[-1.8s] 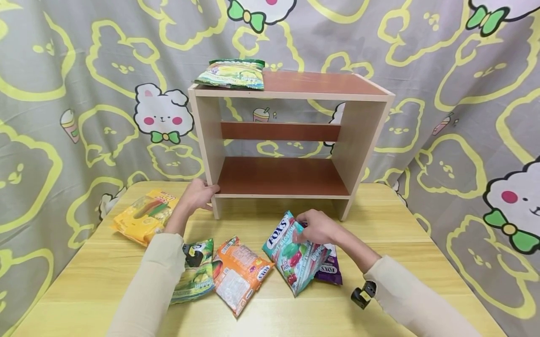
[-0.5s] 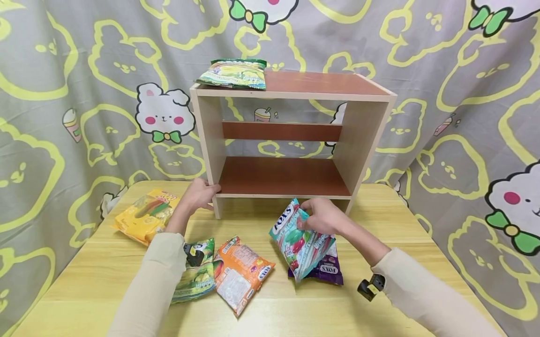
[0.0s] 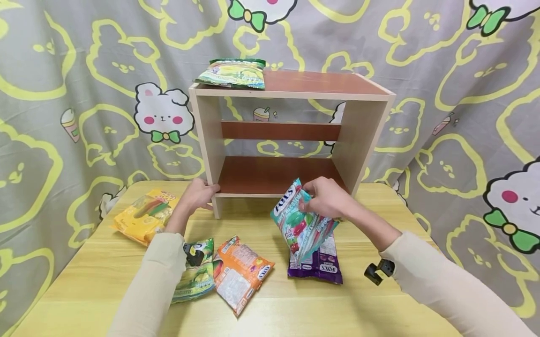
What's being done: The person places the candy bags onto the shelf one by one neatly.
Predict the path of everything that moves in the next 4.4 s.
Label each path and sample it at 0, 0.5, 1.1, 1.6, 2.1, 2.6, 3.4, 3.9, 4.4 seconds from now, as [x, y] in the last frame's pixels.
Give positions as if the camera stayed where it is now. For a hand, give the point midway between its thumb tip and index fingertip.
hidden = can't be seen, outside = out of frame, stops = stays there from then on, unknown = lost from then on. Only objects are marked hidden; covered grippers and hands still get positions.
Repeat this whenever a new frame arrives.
teal Fox's candy bag: [303, 222] [308, 190] [312, 140] [322, 102] [326, 89] [327, 95] [320, 85] [313, 81] [308, 79]
right hand: [301, 202] [312, 174] [313, 115] [330, 73] [344, 69] [346, 80] [347, 76] [339, 80] [330, 80]

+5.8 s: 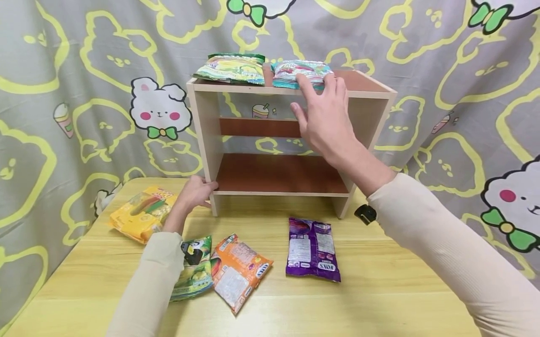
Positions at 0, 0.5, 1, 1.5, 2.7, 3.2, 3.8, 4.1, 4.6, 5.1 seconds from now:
right hand: [294, 87] [291, 86] [287, 85] [289, 87] [292, 88] [291, 87] [299, 90] [303, 98] [306, 138] [319, 189]

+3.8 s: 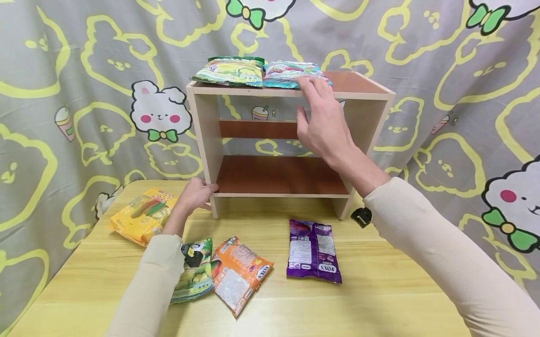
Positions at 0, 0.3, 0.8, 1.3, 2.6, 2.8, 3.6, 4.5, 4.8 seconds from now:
purple Fox's berries candy bag: [313, 251] [313, 251] [313, 251] [313, 251] [313, 251] [314, 250] [315, 248] [319, 243] [323, 237]
right hand: [297, 92] [301, 100] [304, 139] [319, 190] [326, 246] [326, 246] [323, 238] [320, 234] [321, 227]

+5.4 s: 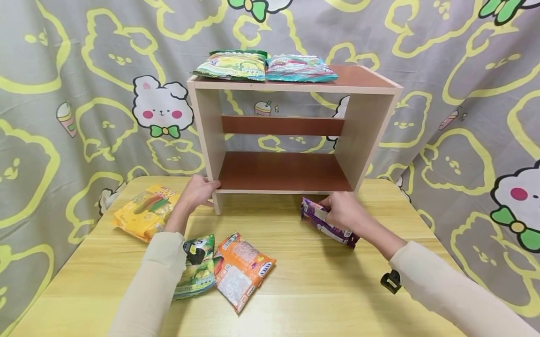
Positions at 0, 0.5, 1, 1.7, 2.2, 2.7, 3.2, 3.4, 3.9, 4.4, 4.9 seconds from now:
purple Fox's berries candy bag: [327, 223] [319, 236] [316, 249] [317, 250] [316, 249] [314, 245] [310, 241] [309, 241] [308, 241] [308, 238] [309, 236]
right hand: [325, 213] [315, 237] [311, 253] [318, 242] [314, 241] [311, 235] [310, 240] [312, 239] [311, 234] [307, 233] [306, 233]

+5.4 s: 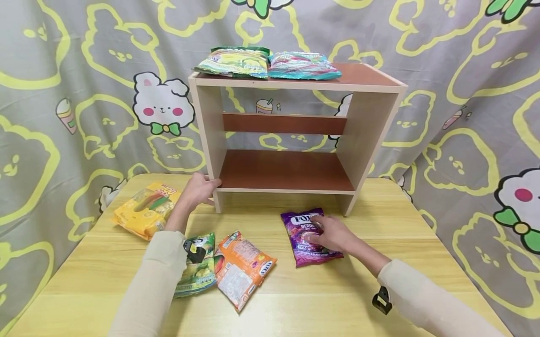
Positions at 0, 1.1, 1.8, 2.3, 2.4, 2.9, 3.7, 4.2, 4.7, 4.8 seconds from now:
purple Fox's berries candy bag: [310, 237] [311, 236] [309, 234] [309, 233] [308, 233] [307, 232] [304, 229] [310, 212] [325, 184] [330, 175]
right hand: [309, 232] [319, 228] [315, 231] [313, 228] [312, 228] [312, 228] [309, 227] [315, 209] [331, 174] [336, 164]

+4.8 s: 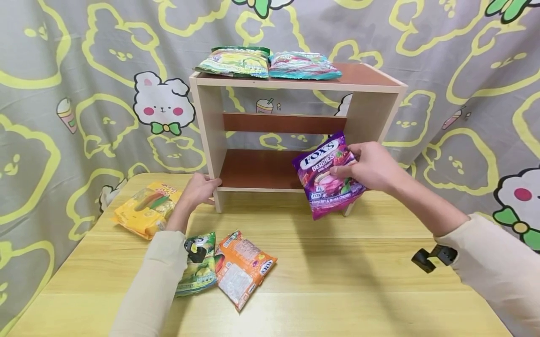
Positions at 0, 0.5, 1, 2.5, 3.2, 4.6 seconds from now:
purple Fox's berries candy bag: [330, 175] [347, 151] [384, 108] [385, 73] [376, 74] [364, 71]
right hand: [336, 164] [355, 137] [395, 92] [411, 58] [406, 74] [375, 83]

